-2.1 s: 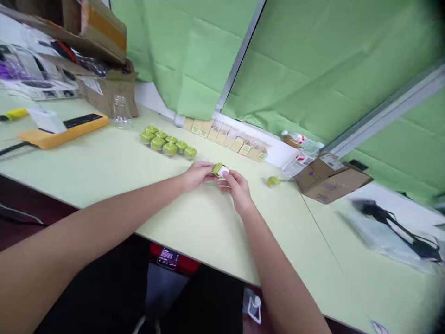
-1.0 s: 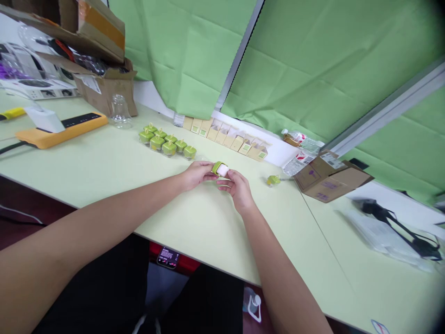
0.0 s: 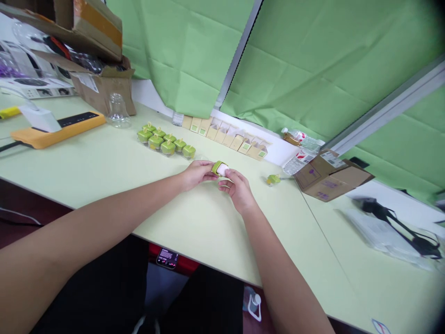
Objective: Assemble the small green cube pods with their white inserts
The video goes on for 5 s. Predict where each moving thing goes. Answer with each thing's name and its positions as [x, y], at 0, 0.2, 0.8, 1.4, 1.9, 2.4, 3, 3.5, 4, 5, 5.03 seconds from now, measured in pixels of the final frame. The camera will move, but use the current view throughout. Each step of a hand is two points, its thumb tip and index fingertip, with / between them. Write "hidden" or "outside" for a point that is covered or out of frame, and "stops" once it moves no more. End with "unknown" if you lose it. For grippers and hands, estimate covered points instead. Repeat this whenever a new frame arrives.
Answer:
green cube pod lid: [219, 168] [220, 169] [229, 173] [233, 171] [223, 177] [222, 177] [219, 179] stops
left hand: [219, 166]/[221, 167] [220, 165]/[221, 167] [207, 153]/[210, 148] [219, 186]/[220, 186] [221, 190]/[222, 175] [220, 188]/[222, 175] [223, 186]/[222, 178] stops
right hand: [227, 171]/[223, 171] [230, 169]/[225, 170] [232, 169]/[230, 171] [227, 173]/[235, 166] [219, 182]/[222, 171] [218, 183]/[220, 171] [221, 179]/[219, 177] stops

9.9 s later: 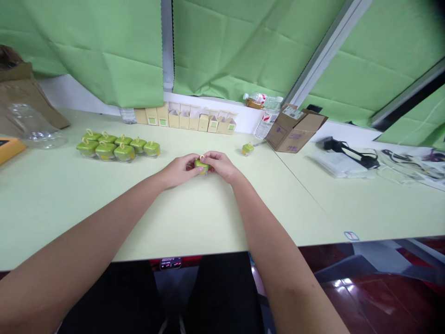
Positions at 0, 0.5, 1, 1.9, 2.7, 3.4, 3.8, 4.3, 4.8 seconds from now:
left hand: [205, 170]/[205, 164] [205, 170]/[205, 164] [205, 170]/[204, 164] [204, 168]/[205, 164] [204, 170]/[203, 164] [203, 170]/[204, 165] [204, 170]/[203, 165] [203, 167]/[202, 163] [197, 158]/[197, 158]

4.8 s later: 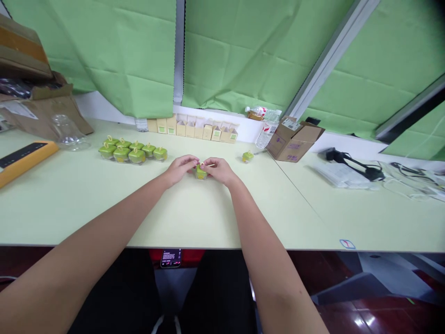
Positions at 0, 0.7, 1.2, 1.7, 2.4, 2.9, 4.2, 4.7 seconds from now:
green cube pod lid: [201, 171] [154, 160] [149, 156] stops
clear plastic pod cup: [201, 176] [155, 166] [150, 163] stops
green cube pod lid: [248, 156] [248, 156] [248, 156] [246, 155] [243, 157] [199, 168] stops
left hand: [199, 162]/[200, 162] [153, 165]/[157, 157] [149, 161]/[150, 154] [159, 160]/[161, 156] [207, 173]/[209, 171] [206, 177]/[206, 166] [206, 174]/[214, 162] [205, 174]/[213, 163]
right hand: [199, 167]/[203, 167] [196, 168]/[200, 169] [203, 163]/[205, 164] [235, 160]/[239, 153] [239, 158]/[241, 154] [204, 165]/[204, 160] [203, 164]/[203, 166] [203, 167]/[205, 169]

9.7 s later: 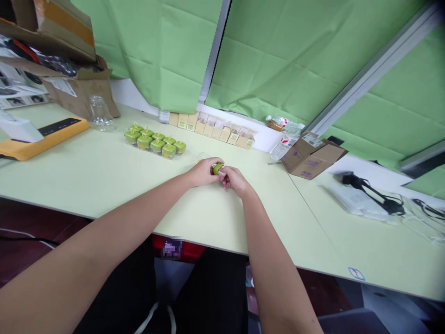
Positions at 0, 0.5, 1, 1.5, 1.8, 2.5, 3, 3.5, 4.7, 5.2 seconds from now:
green cube pod lid: [218, 168] [218, 168] [218, 167] [216, 163] [212, 162] [214, 165] [215, 164] [214, 162] [221, 159] [217, 158]
white pod insert: [222, 173] [224, 172] [224, 171] [227, 166] [229, 166] [220, 172] stops
left hand: [222, 178]/[225, 166] [223, 177]/[225, 166] [223, 176]/[225, 164] [218, 171]/[220, 159] [216, 166]/[217, 159] [213, 166]/[218, 163] [215, 165]/[218, 161] [218, 162]/[221, 159] [226, 157]/[228, 154] [222, 155]/[221, 155]
right hand: [220, 170]/[219, 174] [222, 169]/[220, 174] [222, 169]/[221, 172] [229, 167]/[224, 165] [225, 172]/[226, 162] [214, 176]/[216, 171] [217, 173]/[219, 168] [220, 163]/[220, 163] [223, 158]/[221, 162] [238, 156]/[240, 158]

